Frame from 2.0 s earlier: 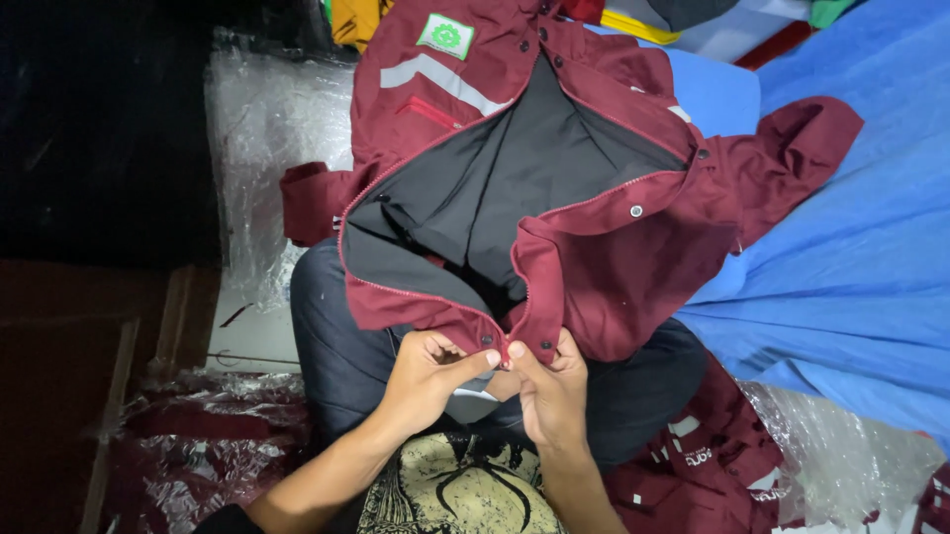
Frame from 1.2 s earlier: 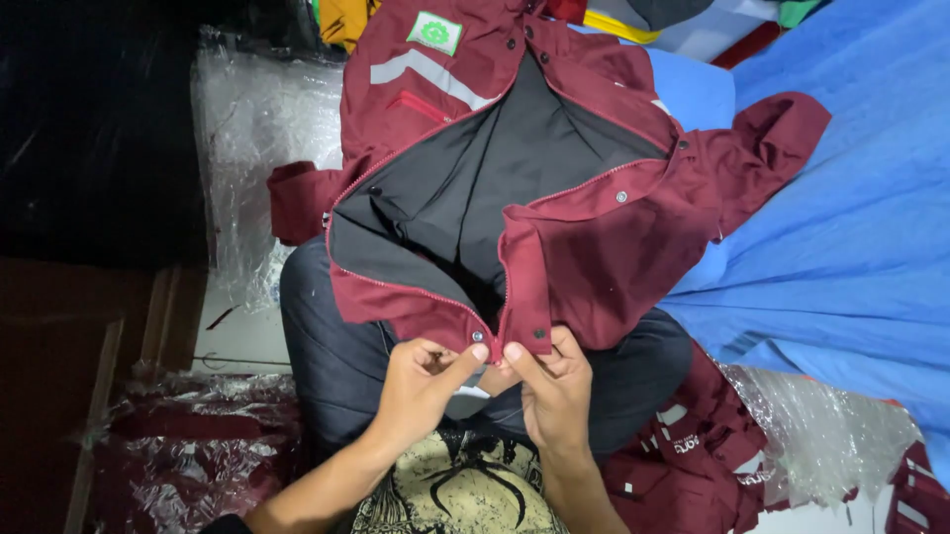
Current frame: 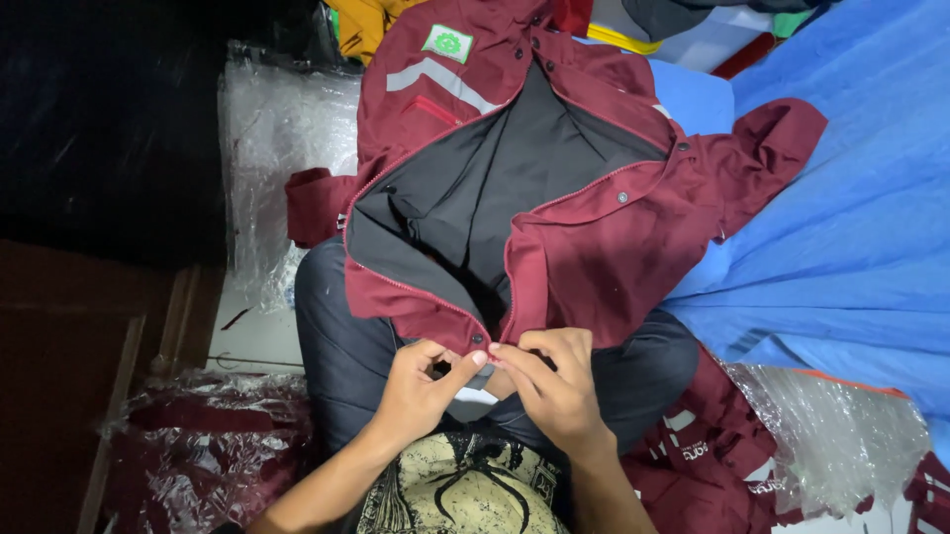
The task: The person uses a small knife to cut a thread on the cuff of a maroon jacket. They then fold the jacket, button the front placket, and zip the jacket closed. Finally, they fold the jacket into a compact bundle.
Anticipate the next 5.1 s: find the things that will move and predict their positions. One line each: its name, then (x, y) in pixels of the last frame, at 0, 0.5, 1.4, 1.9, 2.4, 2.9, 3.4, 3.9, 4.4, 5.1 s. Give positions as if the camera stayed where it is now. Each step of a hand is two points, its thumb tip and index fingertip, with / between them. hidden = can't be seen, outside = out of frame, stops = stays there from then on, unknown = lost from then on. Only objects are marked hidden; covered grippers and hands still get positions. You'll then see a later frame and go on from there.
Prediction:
maroon jacket with reflective stripes: (531, 185) (528, 186) (524, 188) (529, 185) (520, 186) (522, 200) stops
left hand: (482, 355)/(467, 378) (495, 371)/(502, 391) (443, 397)/(426, 413) (518, 313)/(496, 326) (499, 319)/(468, 338) (505, 336)/(477, 347) (504, 350)/(479, 360) (504, 341)/(478, 352) (526, 283)/(502, 282) (519, 266)/(507, 268)
right hand: (503, 351)/(496, 346) (503, 360)/(495, 362) (548, 283)/(547, 278) (534, 299)/(521, 303) (532, 183)/(523, 193) (526, 240)/(533, 221) (543, 195)/(543, 190) (542, 190)/(550, 175) (562, 189)/(540, 191) (537, 240)/(527, 235)

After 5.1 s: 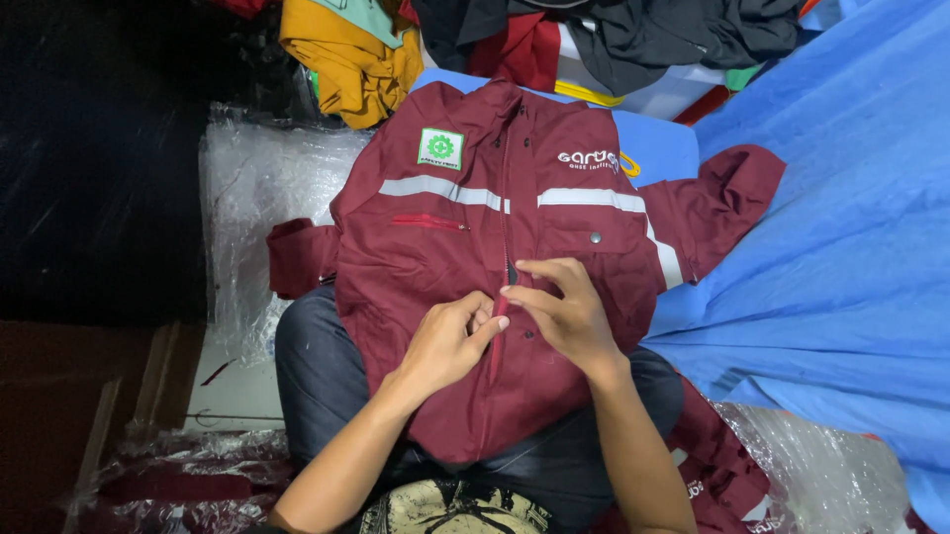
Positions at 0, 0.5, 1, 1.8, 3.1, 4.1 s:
maroon jacket with reflective stripes: (505, 260) (504, 272) (504, 290) (521, 285) (513, 282) (508, 284)
left hand: (499, 323)/(487, 325) (501, 368)/(483, 379) (505, 350)/(473, 365) (534, 263)/(514, 256) (525, 194)/(522, 196) (519, 211)/(517, 201)
right hand: (515, 297)/(504, 294) (519, 228)/(510, 229) (548, 206)/(538, 210) (577, 185)/(575, 183) (558, 210)/(573, 201) (540, 218)/(554, 217)

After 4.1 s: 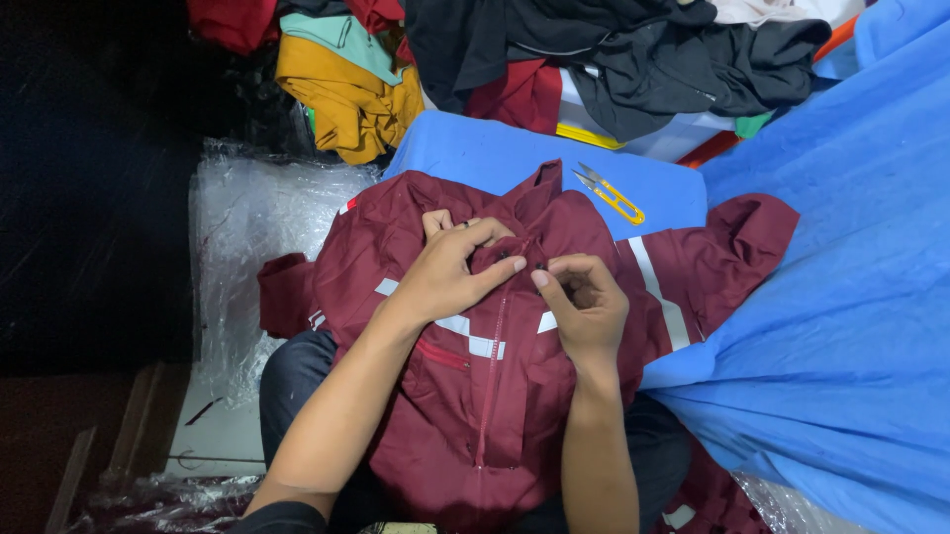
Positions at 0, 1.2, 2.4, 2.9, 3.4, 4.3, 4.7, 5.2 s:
left hand: (515, 264)/(513, 253) (506, 260)/(510, 267) (516, 256)/(514, 259) (516, 257)/(515, 260) (512, 258)/(513, 264) (501, 255)/(512, 273) (511, 255)/(513, 266) (536, 282)/(526, 263)
right hand: (537, 271)/(552, 270) (530, 268)/(541, 267) (533, 267)/(540, 261) (524, 271)/(533, 264) (531, 273)/(530, 266) (530, 259)/(522, 260) (530, 263)/(523, 253) (544, 267)/(541, 255)

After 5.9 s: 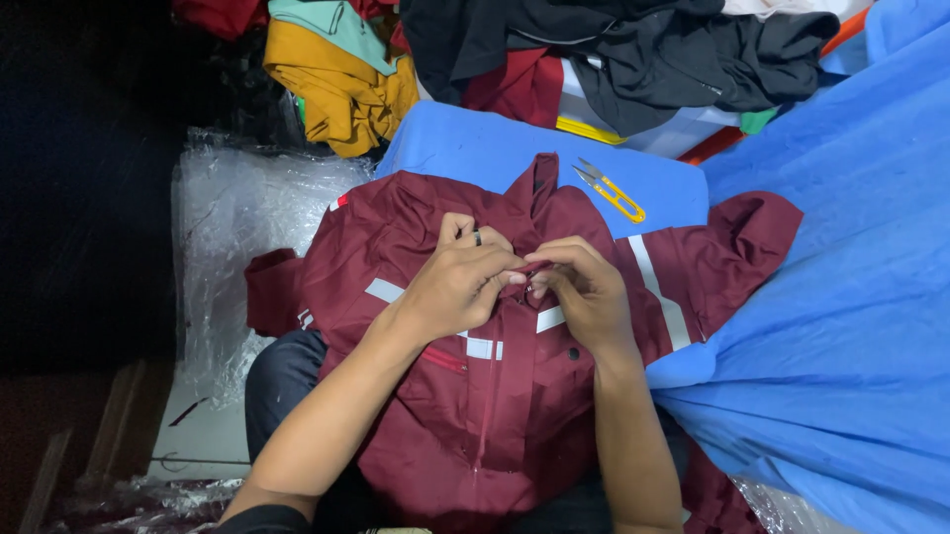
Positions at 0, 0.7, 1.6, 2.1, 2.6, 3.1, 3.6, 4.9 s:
maroon jacket with reflective stripes: (500, 341) (505, 342) (499, 362) (504, 355) stops
left hand: (526, 274)/(522, 272) (529, 281)/(523, 284) (505, 290)/(470, 300) (506, 303)/(515, 302) (503, 303)/(522, 299) (500, 305)/(520, 303) (502, 308)/(519, 306) (520, 321)/(501, 318)
right hand: (535, 268)/(528, 255) (546, 265)/(534, 269) (518, 300)/(529, 298) (519, 307)/(525, 309) (520, 307)/(526, 308) (532, 299)/(533, 298) (527, 298)/(532, 301) (528, 302)/(532, 307)

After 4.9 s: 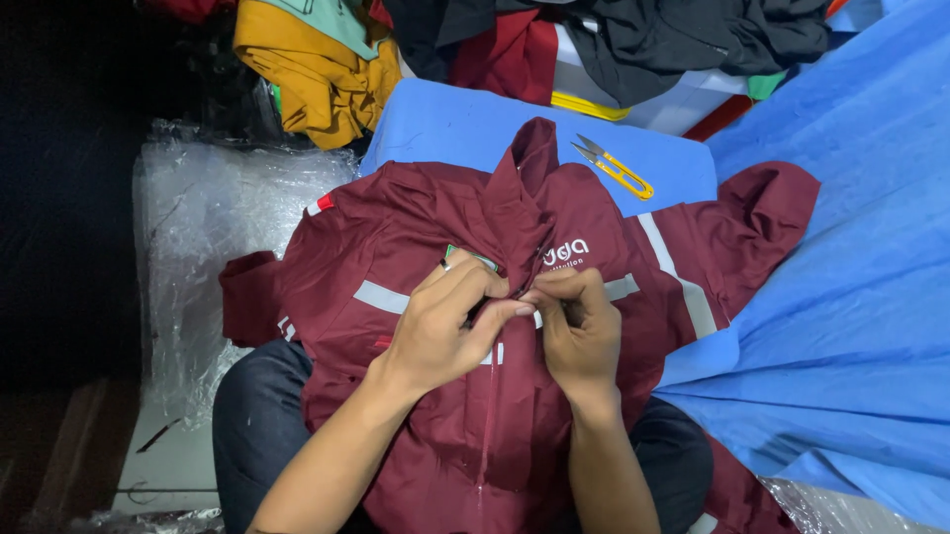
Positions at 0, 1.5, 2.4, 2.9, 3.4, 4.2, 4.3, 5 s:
maroon jacket with reflective stripes: (505, 341) (516, 277) (509, 265) (503, 274) (508, 277) (506, 291) (508, 287) (499, 280)
left hand: (526, 301)/(503, 298) (512, 83)/(510, 79) (508, 402)/(487, 297) (477, 489)/(472, 490) (492, 404)/(490, 388) (499, 467)/(480, 468) (471, 524)/(442, 525) (476, 334)/(466, 329)
right hand: (532, 283)/(537, 289) (516, 317)/(541, 337) (559, 288)/(565, 283) (539, 285)/(548, 292) (541, 285)/(547, 294) (537, 290)/(546, 299) (539, 289)/(548, 299) (537, 295)/(542, 284)

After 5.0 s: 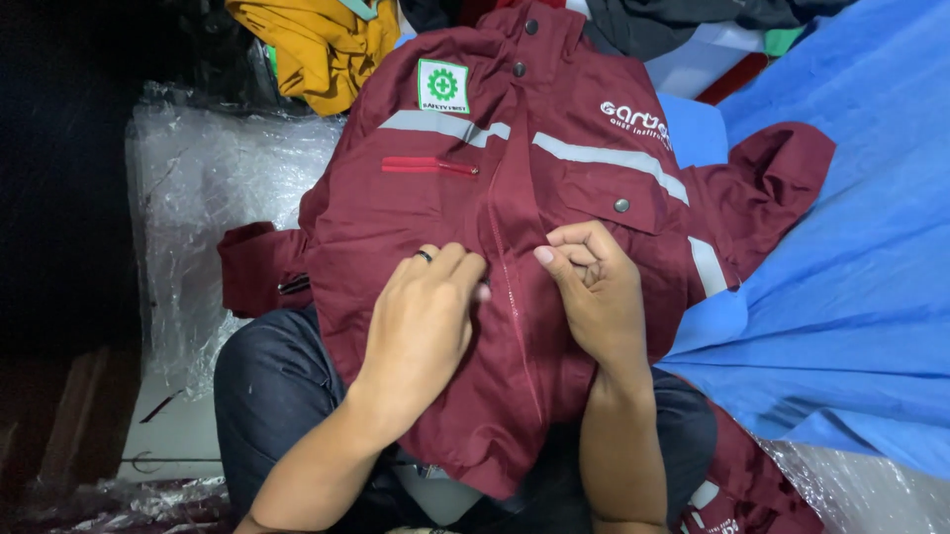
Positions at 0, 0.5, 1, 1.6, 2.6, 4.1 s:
left hand: (484, 295)/(474, 289) (469, 267)/(470, 270) (485, 250)/(491, 252) (503, 259)/(504, 261) (512, 278)/(524, 290) (511, 300)/(478, 300)
right hand: (546, 256)/(551, 246) (534, 268)/(554, 268) (512, 267)/(510, 259) (526, 273)/(523, 276) (515, 292)/(522, 290) (512, 287)/(514, 278)

